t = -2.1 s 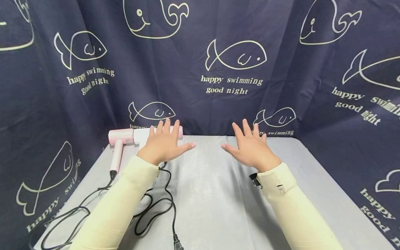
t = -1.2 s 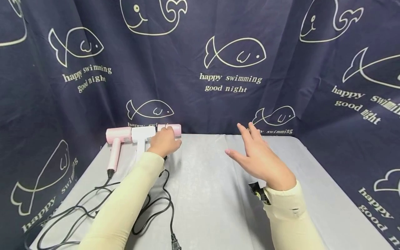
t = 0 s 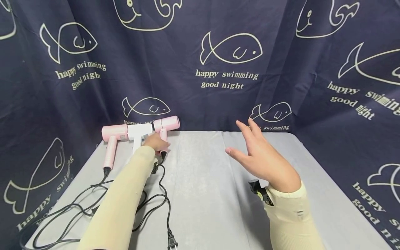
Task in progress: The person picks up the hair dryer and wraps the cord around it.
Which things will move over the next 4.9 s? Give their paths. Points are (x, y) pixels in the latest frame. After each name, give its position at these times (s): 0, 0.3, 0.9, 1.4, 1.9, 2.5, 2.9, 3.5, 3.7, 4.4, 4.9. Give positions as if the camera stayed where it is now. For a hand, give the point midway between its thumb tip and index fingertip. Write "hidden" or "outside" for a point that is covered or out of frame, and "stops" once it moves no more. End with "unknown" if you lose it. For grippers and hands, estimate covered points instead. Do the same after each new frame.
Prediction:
pink hair dryer with white rim: (164, 127) (168, 111) (179, 94) (179, 97) (177, 100) (171, 121) (164, 120) (114, 109) (115, 108) (165, 127) (159, 129)
left hand: (169, 144) (178, 135) (196, 124) (204, 130) (199, 132) (168, 117) (171, 119) (131, 107) (133, 107) (168, 121) (166, 126)
right hand: (236, 134) (234, 136) (225, 136) (208, 143) (210, 146) (228, 154) (236, 146) (206, 151) (204, 159) (216, 162) (227, 145)

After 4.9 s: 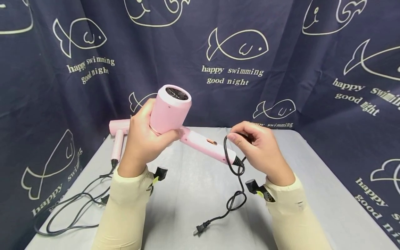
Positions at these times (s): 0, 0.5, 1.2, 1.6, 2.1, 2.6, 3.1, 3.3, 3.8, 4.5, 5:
pink hair dryer with white rim: (173, 117) (154, 103) (135, 98) (167, 111) (180, 119) (177, 119) (157, 106) (153, 105) (154, 103) (160, 105) (166, 107)
left hand: (176, 118) (164, 102) (145, 95) (171, 109) (185, 121) (184, 121) (164, 103) (159, 101) (159, 101) (167, 104) (170, 103)
right hand: (234, 137) (216, 148) (215, 166) (230, 158) (250, 137) (237, 131) (213, 152) (210, 158) (214, 171) stops

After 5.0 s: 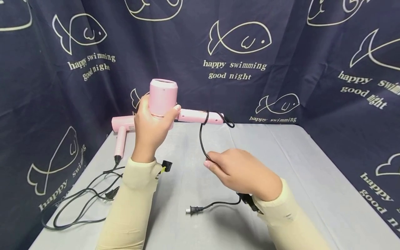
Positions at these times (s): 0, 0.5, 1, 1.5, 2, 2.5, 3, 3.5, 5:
pink hair dryer with white rim: (167, 103) (183, 114) (183, 116) (175, 109) (178, 107) (170, 104) (179, 109) (187, 115) (172, 106)
left hand: (171, 100) (188, 114) (189, 118) (183, 110) (184, 107) (175, 100) (186, 107) (194, 115) (179, 104)
right hand: (217, 167) (238, 144) (241, 137) (224, 146) (214, 151) (210, 164) (224, 151) (232, 141) (209, 152)

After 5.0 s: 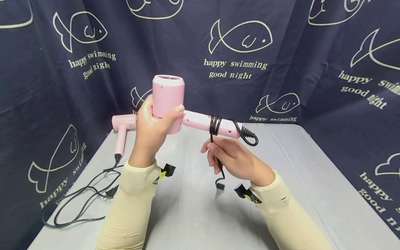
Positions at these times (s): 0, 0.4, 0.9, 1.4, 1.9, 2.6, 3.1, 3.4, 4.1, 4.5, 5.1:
pink hair dryer with white rim: (173, 105) (168, 103) (166, 102) (180, 110) (189, 120) (184, 116) (175, 107) (174, 105) (177, 104) (179, 104) (193, 118)
left hand: (180, 103) (176, 100) (172, 99) (187, 109) (196, 119) (191, 116) (183, 105) (182, 103) (182, 101) (182, 102) (197, 117)
right hand: (209, 151) (207, 166) (214, 172) (223, 152) (235, 137) (226, 139) (214, 150) (210, 155) (215, 153) (225, 150) (230, 136)

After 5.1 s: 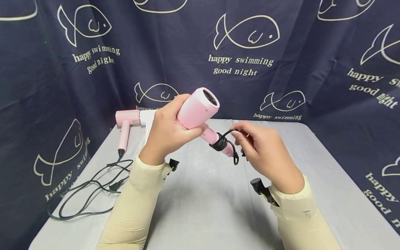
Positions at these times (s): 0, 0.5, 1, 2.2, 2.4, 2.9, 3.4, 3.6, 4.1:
pink hair dryer with white rim: (198, 115) (195, 114) (191, 107) (207, 112) (206, 111) (202, 112) (210, 104) (243, 92) (287, 99)
left hand: (202, 114) (203, 116) (199, 105) (209, 108) (208, 109) (208, 113) (200, 105) (197, 105) (200, 107)
right hand: (235, 133) (231, 136) (220, 143) (229, 142) (227, 136) (226, 132) (236, 126) (259, 114) (295, 114)

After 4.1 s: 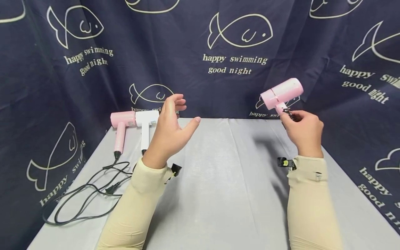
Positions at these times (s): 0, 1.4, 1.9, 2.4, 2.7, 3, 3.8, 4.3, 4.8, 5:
pink hair dryer with white rim: (281, 97) (291, 132) stops
left hand: (194, 107) (197, 110) (199, 113) (197, 115) (175, 109) (158, 108) (153, 134) (151, 142) stops
right hand: (289, 112) (302, 140) (300, 139) (294, 145) (292, 149) (292, 149) (300, 127) (299, 125) stops

